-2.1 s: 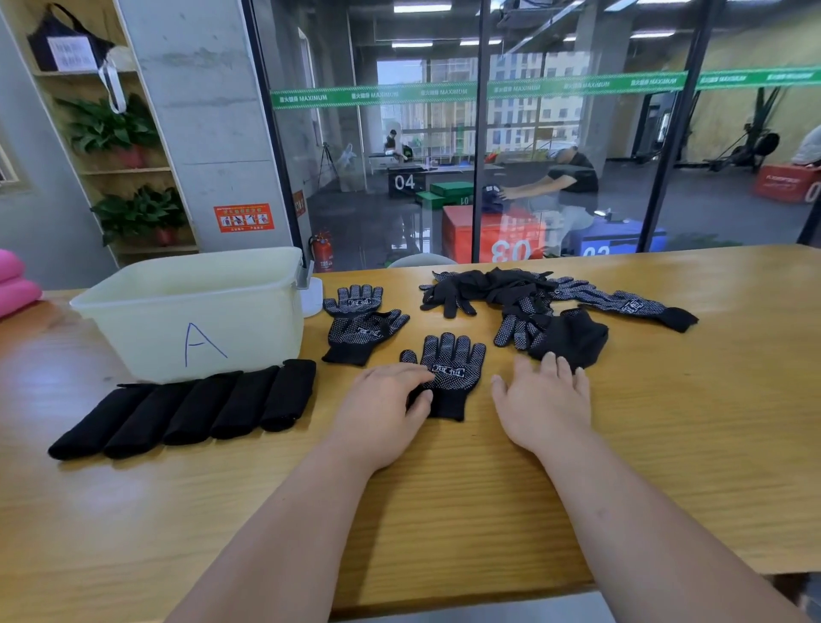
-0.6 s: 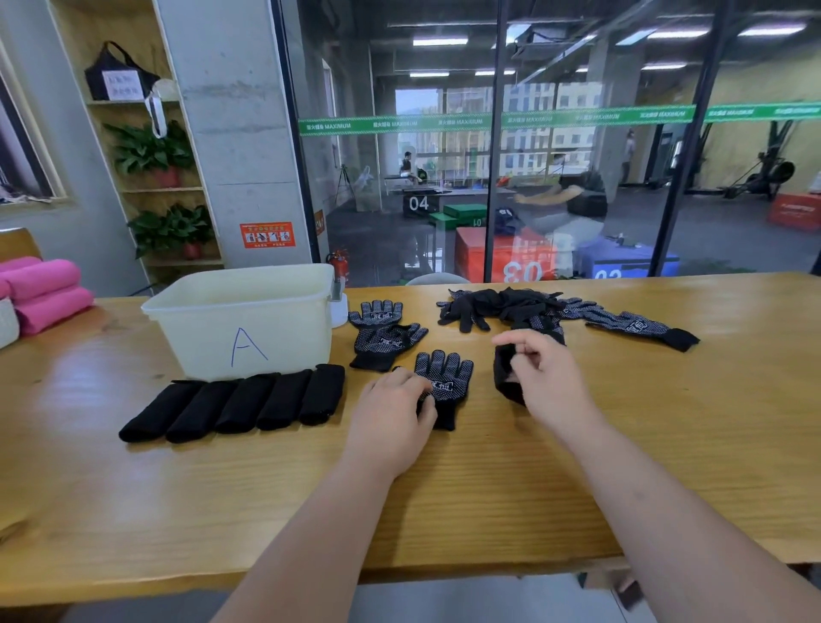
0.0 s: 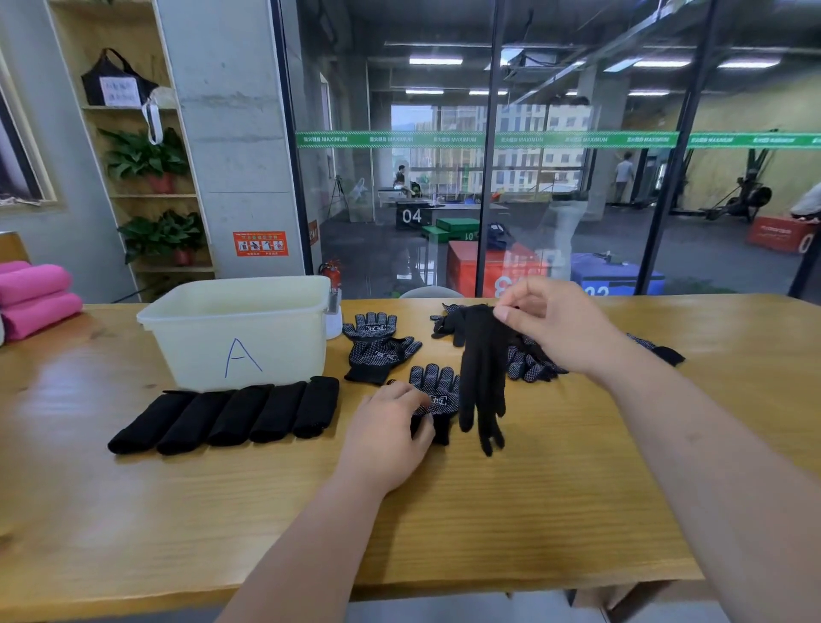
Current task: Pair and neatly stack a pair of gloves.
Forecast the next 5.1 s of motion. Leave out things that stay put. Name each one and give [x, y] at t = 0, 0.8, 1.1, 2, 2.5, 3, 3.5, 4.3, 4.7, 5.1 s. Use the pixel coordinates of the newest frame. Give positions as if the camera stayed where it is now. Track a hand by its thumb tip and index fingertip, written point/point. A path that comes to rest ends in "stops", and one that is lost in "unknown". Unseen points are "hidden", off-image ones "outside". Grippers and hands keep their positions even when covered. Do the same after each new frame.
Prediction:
black dotted work glove: [435, 397] [436, 397] [433, 393] [433, 363] [442, 362] stops
black dotted glove with loose thread: [482, 372] [489, 406] [490, 415] [505, 410] stops
black dotted work glove: [532, 366] [532, 366] [532, 366] [527, 360] [555, 370] [597, 381] [604, 385] [555, 387] [518, 396] [514, 403]
left hand: [429, 409]/[431, 397] [435, 422]/[437, 411] [436, 418]/[432, 410] [452, 397]/[442, 382] [453, 401]/[446, 390] [452, 400]/[447, 392] [455, 406]/[454, 405] [448, 404]/[451, 402] stops
right hand: [496, 313]/[498, 313] [490, 421]/[482, 402] [480, 411]/[480, 395] [513, 368]/[524, 372] [526, 373]/[539, 388] [515, 383]/[532, 370] [540, 388]/[565, 393] [539, 395]/[550, 383] [541, 367]/[528, 368] [493, 434]/[502, 425]

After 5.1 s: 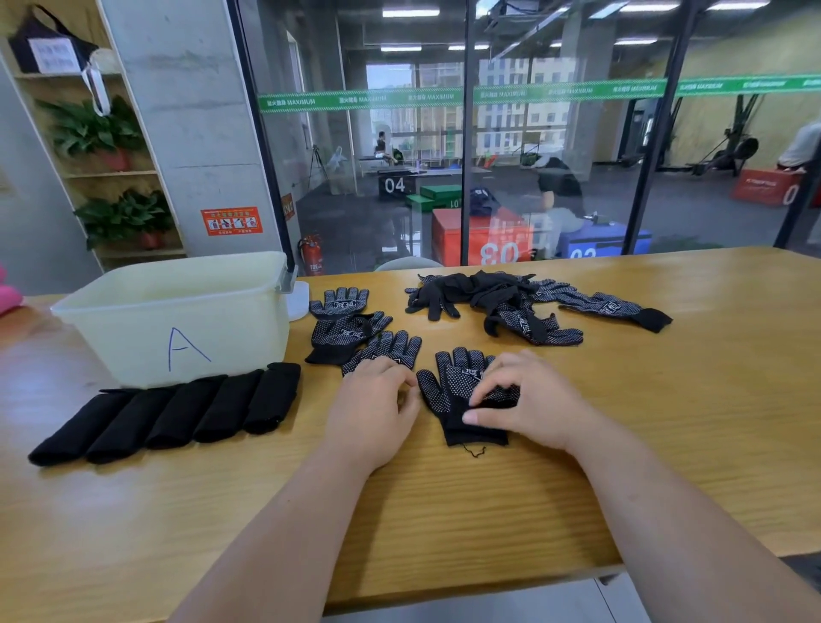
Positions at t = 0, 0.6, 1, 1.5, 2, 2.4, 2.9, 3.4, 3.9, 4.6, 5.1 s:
black dotted work glove: [387, 351] [387, 351] [387, 351] [387, 351] [414, 319] [416, 308] [422, 342] stops
black dotted glove with loose thread: [459, 401] [459, 401] [459, 401] [459, 401] [459, 401] [459, 401] [459, 401] [459, 401] [459, 401] [459, 401] [448, 431]
black dotted work glove: [485, 383] [479, 323] [394, 362] [412, 387] [408, 403] [393, 391] [366, 449] stops
left hand: [412, 384]/[416, 381] [408, 382]/[410, 377] [363, 376]/[368, 365] [411, 381]/[392, 353] [416, 398]/[403, 353] [395, 381]/[403, 367] [414, 392]/[395, 357] [406, 444]/[394, 393] [399, 417]/[375, 379] [381, 414]/[371, 378] [354, 420]/[367, 409]
right hand: [465, 416]/[475, 406] [481, 258]/[482, 272] [407, 359]/[406, 363] [461, 357]/[470, 350] [394, 336]/[405, 328] [410, 335]/[408, 344] [459, 374]/[473, 353] [427, 415]/[441, 375] [423, 409]/[442, 373] [444, 391]/[444, 371] [447, 422]/[442, 421]

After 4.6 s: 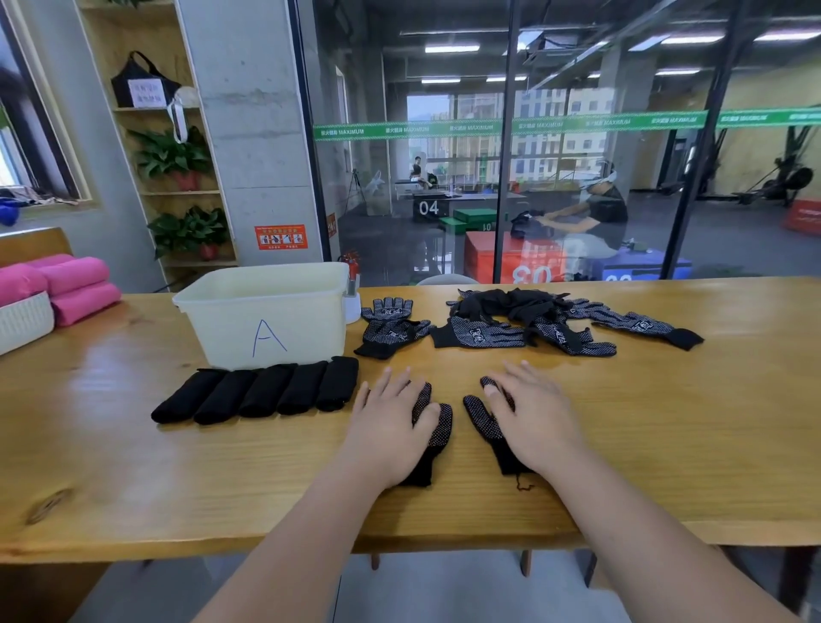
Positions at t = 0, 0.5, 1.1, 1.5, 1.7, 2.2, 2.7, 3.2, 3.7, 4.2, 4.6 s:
black dotted glove with loose thread: [498, 426] [497, 404] [495, 402] [494, 406] [462, 421] stops
black dotted work glove: [421, 434] [421, 434] [408, 424] [420, 401] [472, 386] [499, 392] [524, 390] [499, 368] [501, 375] [471, 400] [473, 390]
left hand: [434, 400]/[424, 371] [413, 402]/[422, 395] [413, 443]/[407, 436] [411, 388]/[412, 395] [454, 371]/[453, 376] [477, 411]/[460, 373] [449, 434]/[449, 405] [447, 432]/[441, 401] [462, 441]/[436, 395] stops
right hand: [488, 384]/[487, 370] [490, 410]/[485, 411] [493, 411]/[489, 414] [499, 400]/[487, 400] [507, 387]/[490, 404] [538, 379]/[530, 378] [566, 372]/[563, 364] [519, 341]/[503, 328] [506, 309]/[497, 293] [485, 424]/[475, 416] [494, 416]/[489, 407]

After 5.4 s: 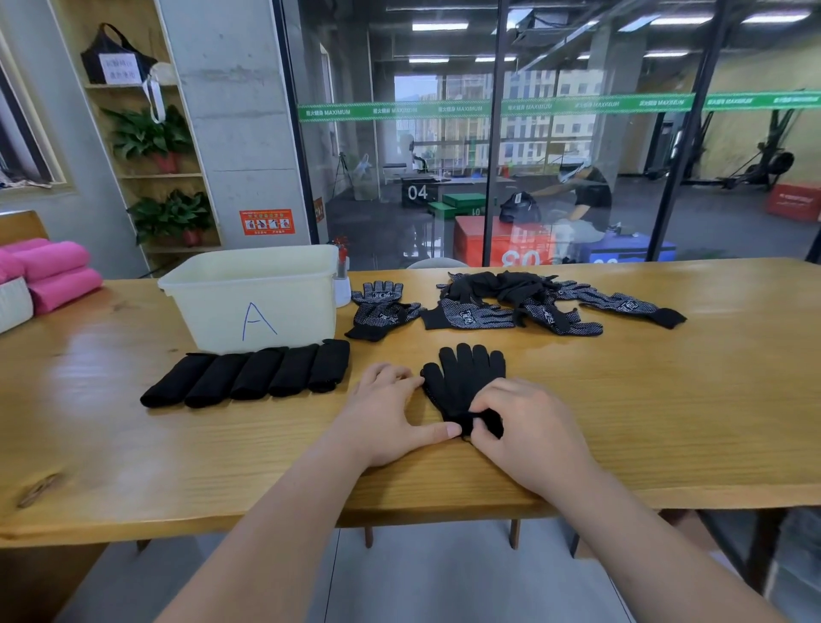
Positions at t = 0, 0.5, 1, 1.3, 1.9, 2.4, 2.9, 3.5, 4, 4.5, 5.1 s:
black dotted glove with loose thread: [464, 401] [464, 401] [464, 401] [464, 401] [464, 401] [464, 401] [464, 401] [456, 388] stops
left hand: [459, 425]/[421, 374] [459, 414]/[438, 370] [453, 417]/[423, 373] [446, 405]/[418, 362] [420, 381]/[409, 356] [447, 406]/[425, 368] [452, 417]/[447, 392] [437, 416]/[440, 418] [451, 424]/[447, 396] [439, 409]/[441, 398] [439, 403]/[438, 400]
right hand: [479, 422]/[477, 416] [485, 402]/[476, 398] [467, 383]/[470, 363] [444, 362]/[455, 345] [421, 365]/[437, 337] [464, 348]/[470, 339] [481, 417]/[478, 406] [473, 422]/[471, 410] [479, 409]/[476, 407] [478, 411]/[477, 401] [482, 404]/[475, 400]

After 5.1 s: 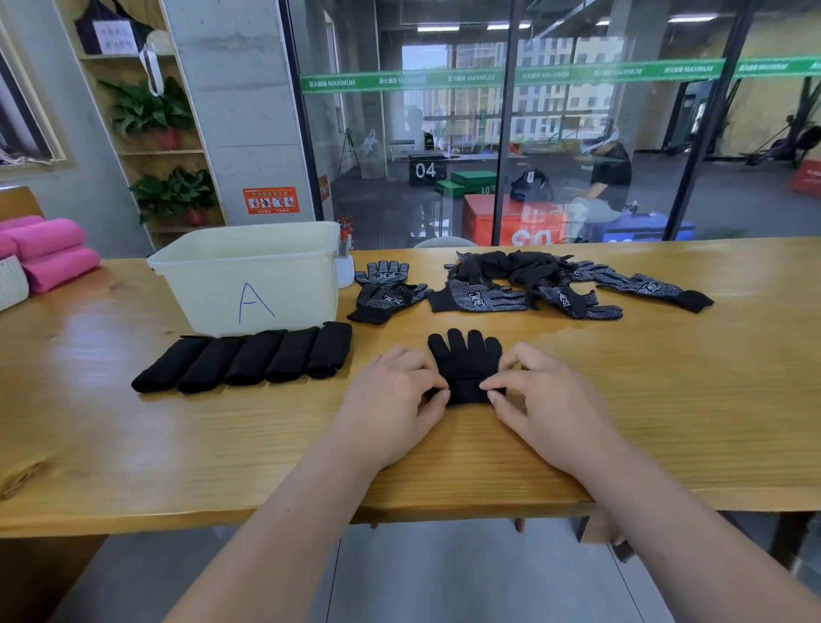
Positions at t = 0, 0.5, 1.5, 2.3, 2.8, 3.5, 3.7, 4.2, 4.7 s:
black dotted glove with loose thread: [466, 372] [467, 367] [466, 382] [465, 378] [473, 388] [459, 381] [454, 391] [436, 392] [431, 388]
black dotted work glove: [466, 367] [467, 362] [466, 378] [465, 376] [473, 386] [459, 380] [454, 390] [436, 391] [431, 387]
left hand: [446, 391]/[445, 388] [439, 387]/[444, 375] [436, 381]/[445, 373] [438, 380]/[446, 351] [438, 382]/[451, 365] [452, 390]/[449, 357] [450, 386]/[441, 352] [411, 364]/[408, 334] [369, 372]/[377, 349]
right hand: [492, 393]/[484, 389] [486, 393]/[477, 372] [494, 387]/[483, 375] [498, 379]/[486, 345] [502, 381]/[501, 367] [485, 389]/[474, 377] [481, 397]/[471, 393] [430, 392]/[422, 356] [444, 379]/[432, 345]

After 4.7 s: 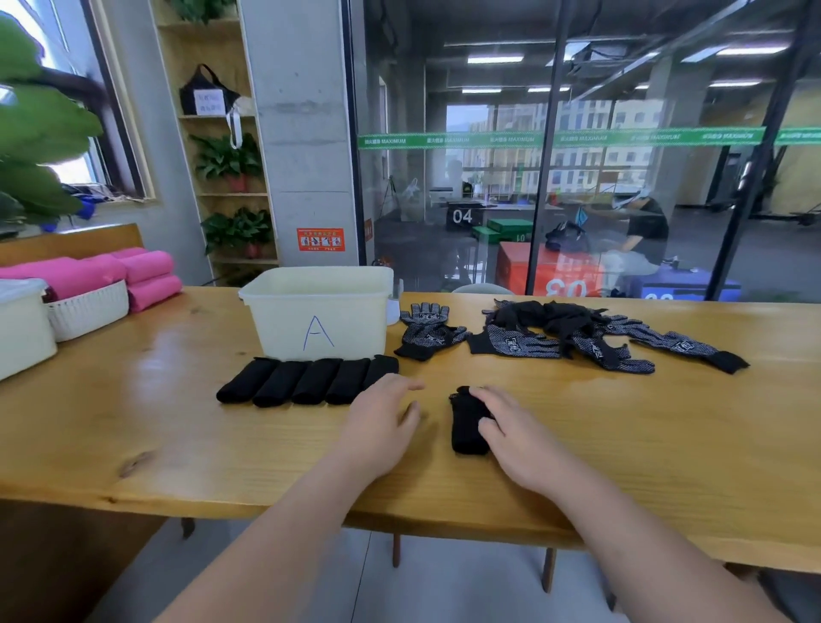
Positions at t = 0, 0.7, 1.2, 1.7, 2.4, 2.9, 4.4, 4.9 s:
black dotted work glove: [516, 343] [516, 343] [516, 343] [516, 343] [516, 343] [516, 343] [515, 372] [523, 363]
black dotted glove with loose thread: [470, 421] [305, 448] [222, 444] [215, 434] [197, 434] stops
black dotted work glove: [470, 420] [305, 447] [222, 442] [215, 433] [197, 432] stops
left hand: [416, 402]/[424, 382] [232, 440]/[238, 434] [176, 412]/[193, 399] [181, 407]/[185, 395] [334, 386]/[326, 365] [477, 390]/[466, 368] [486, 382]/[489, 371] [480, 388]/[491, 375]
right hand: [482, 414]/[472, 383] [295, 449]/[296, 412] [200, 439]/[214, 406] [195, 422]/[210, 391] [364, 396]/[375, 367] [506, 398]/[511, 374] [498, 387]/[501, 366] [489, 381]/[490, 359]

